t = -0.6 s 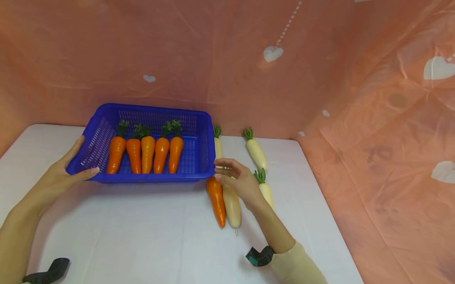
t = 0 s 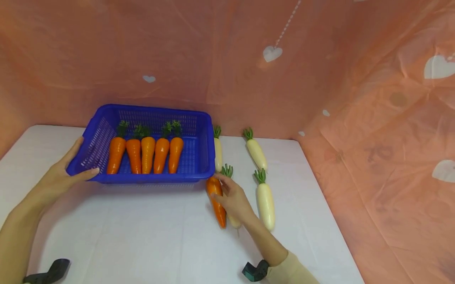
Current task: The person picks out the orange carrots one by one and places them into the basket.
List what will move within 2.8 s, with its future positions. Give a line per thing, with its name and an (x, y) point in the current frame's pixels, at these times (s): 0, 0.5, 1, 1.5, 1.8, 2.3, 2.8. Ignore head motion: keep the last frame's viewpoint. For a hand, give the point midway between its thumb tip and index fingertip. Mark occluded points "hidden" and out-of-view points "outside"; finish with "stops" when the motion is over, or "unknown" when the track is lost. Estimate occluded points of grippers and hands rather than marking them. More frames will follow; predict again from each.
orange carrot with green top: (217, 200) (212, 206) (218, 196) (227, 167) (224, 155) (207, 144) (190, 144)
white radish with green top: (232, 206) (243, 198) (241, 201) stops
right hand: (209, 186) (205, 196) (213, 185) (224, 157) (221, 145) (202, 132) (184, 134)

